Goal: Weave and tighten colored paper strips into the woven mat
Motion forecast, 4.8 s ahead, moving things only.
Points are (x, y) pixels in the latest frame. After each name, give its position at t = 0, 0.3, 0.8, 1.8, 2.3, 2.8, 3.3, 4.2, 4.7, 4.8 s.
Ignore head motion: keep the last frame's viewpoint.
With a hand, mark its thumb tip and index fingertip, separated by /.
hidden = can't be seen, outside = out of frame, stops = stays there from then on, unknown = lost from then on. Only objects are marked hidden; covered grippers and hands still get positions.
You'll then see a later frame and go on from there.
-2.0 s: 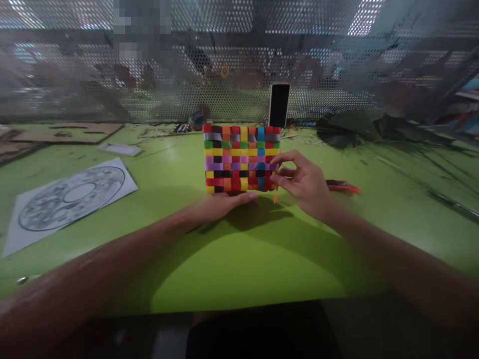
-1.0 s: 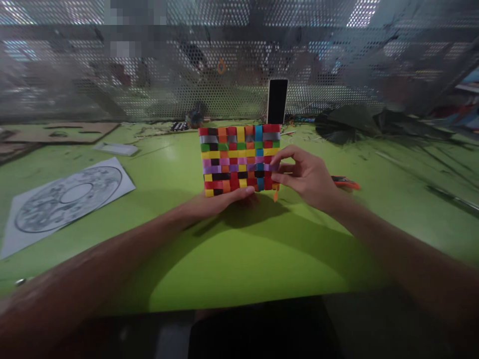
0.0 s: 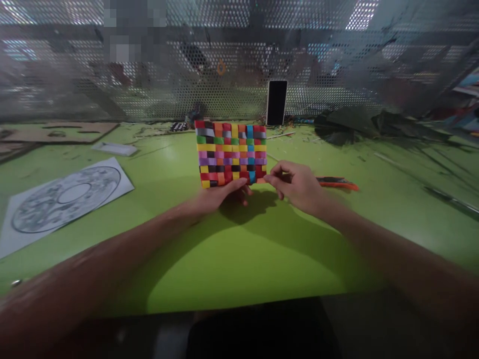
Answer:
left hand: (247, 179)/(250, 195) (249, 183)/(252, 193) (244, 177)/(247, 184) (247, 184)/(245, 188) (240, 178)/(237, 179) (239, 177)/(237, 179) (245, 181)/(243, 191) (248, 182)/(244, 186) stops
right hand: (261, 179)/(272, 184) (261, 178)/(270, 183) (270, 165)/(276, 179) (263, 183)/(271, 190) (267, 176)/(275, 184) (265, 176)/(272, 182) (265, 181)/(276, 184) stops

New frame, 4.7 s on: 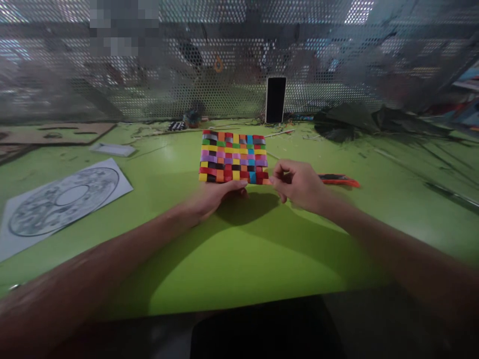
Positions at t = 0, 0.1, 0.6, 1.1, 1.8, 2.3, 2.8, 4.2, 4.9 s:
left hand: (248, 182)/(242, 184) (248, 182)/(242, 185) (245, 179)/(241, 182) (241, 180)/(240, 180) (245, 178)/(242, 178) (248, 179)/(243, 193) (248, 181)/(246, 187) (243, 171)/(244, 184) (247, 174)/(245, 182)
right hand: (266, 181)/(279, 185) (265, 181)/(279, 186) (262, 177)/(274, 184) (265, 181)/(273, 187) (259, 179)/(266, 181) (260, 178)/(267, 181) (258, 183)/(269, 182) (263, 182)/(270, 182) (263, 180)/(263, 183)

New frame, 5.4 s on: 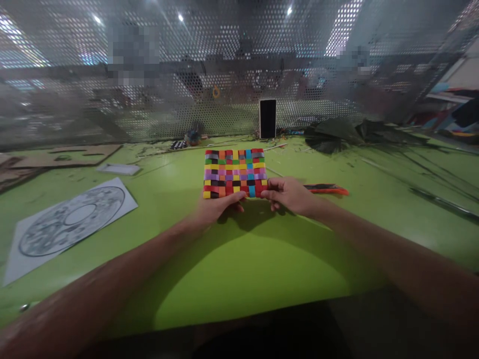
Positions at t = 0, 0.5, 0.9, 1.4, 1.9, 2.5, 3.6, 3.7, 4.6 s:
multicolored woven paper mat: (235, 173) (235, 173) (238, 172) (244, 176) (245, 174) (245, 172) (249, 206) (253, 203) (251, 188)
left hand: (244, 193)/(241, 202) (247, 195)/(246, 208) (247, 195)/(247, 209) (250, 203)/(246, 213) (252, 202)/(247, 212) (248, 199)/(245, 214) (234, 178)/(240, 190) (237, 184)/(241, 187) (246, 191)/(242, 186)
right hand: (257, 196)/(258, 195) (256, 199)/(254, 197) (256, 202)/(254, 194) (256, 194)/(259, 195) (257, 192)/(261, 194) (256, 191)/(261, 195) (271, 188)/(265, 178) (271, 188)/(267, 175) (266, 189)/(257, 184)

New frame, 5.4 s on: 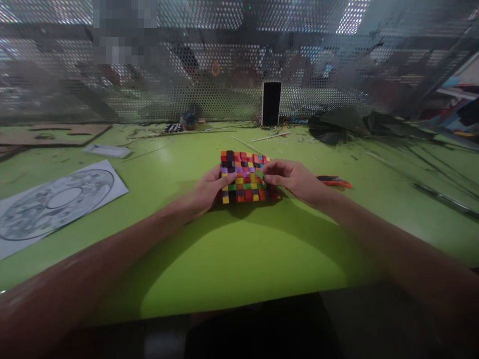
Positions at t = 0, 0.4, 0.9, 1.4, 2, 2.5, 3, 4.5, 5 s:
left hand: (239, 172)/(240, 170) (240, 175)/(240, 172) (241, 175)/(241, 173) (241, 176)/(240, 174) (242, 176)/(243, 172) (240, 175)/(241, 170) (241, 174)/(238, 171) (243, 177)/(240, 175) (243, 182)/(233, 170)
right hand: (262, 181)/(262, 176) (260, 181)/(258, 177) (263, 187)/(258, 182) (261, 190)/(259, 187) (257, 186)/(255, 186) (257, 184)/(258, 184) (252, 185)/(251, 184) (252, 190)/(254, 190) (270, 172)/(273, 174)

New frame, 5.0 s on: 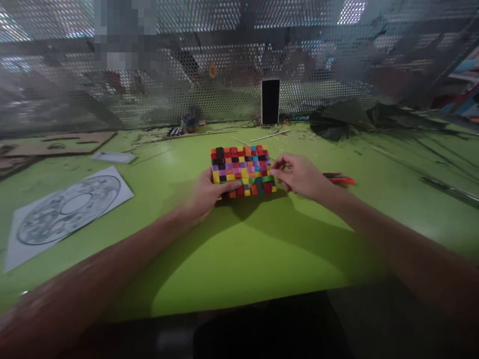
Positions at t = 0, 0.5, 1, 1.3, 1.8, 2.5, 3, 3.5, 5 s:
multicolored woven paper mat: (242, 172) (242, 165) (242, 168) (243, 168) (243, 168) (251, 172) (260, 167) stops
left hand: (244, 182)/(234, 171) (241, 178)/(235, 166) (244, 181)/(236, 169) (243, 179)/(237, 171) (246, 180)/(240, 171) (249, 184)/(245, 174) (249, 183)/(245, 177) (248, 183)/(247, 180) (244, 183)/(247, 184)
right hand: (270, 172)/(274, 174) (265, 173)/(261, 172) (262, 179)/(260, 178) (261, 178)/(259, 173) (258, 180)/(256, 175) (256, 186)/(258, 177) (257, 182)/(264, 171) (259, 181)/(265, 170) (262, 182)/(263, 169)

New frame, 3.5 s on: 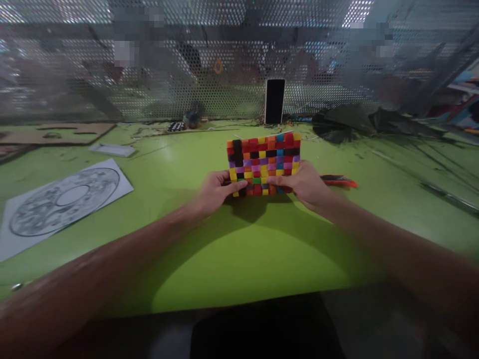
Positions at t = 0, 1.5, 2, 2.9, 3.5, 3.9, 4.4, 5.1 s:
left hand: (251, 182)/(250, 179) (246, 182)/(249, 183) (245, 182)/(249, 183) (248, 182)/(250, 184) (252, 187)/(249, 192) (253, 187)/(249, 192) stops

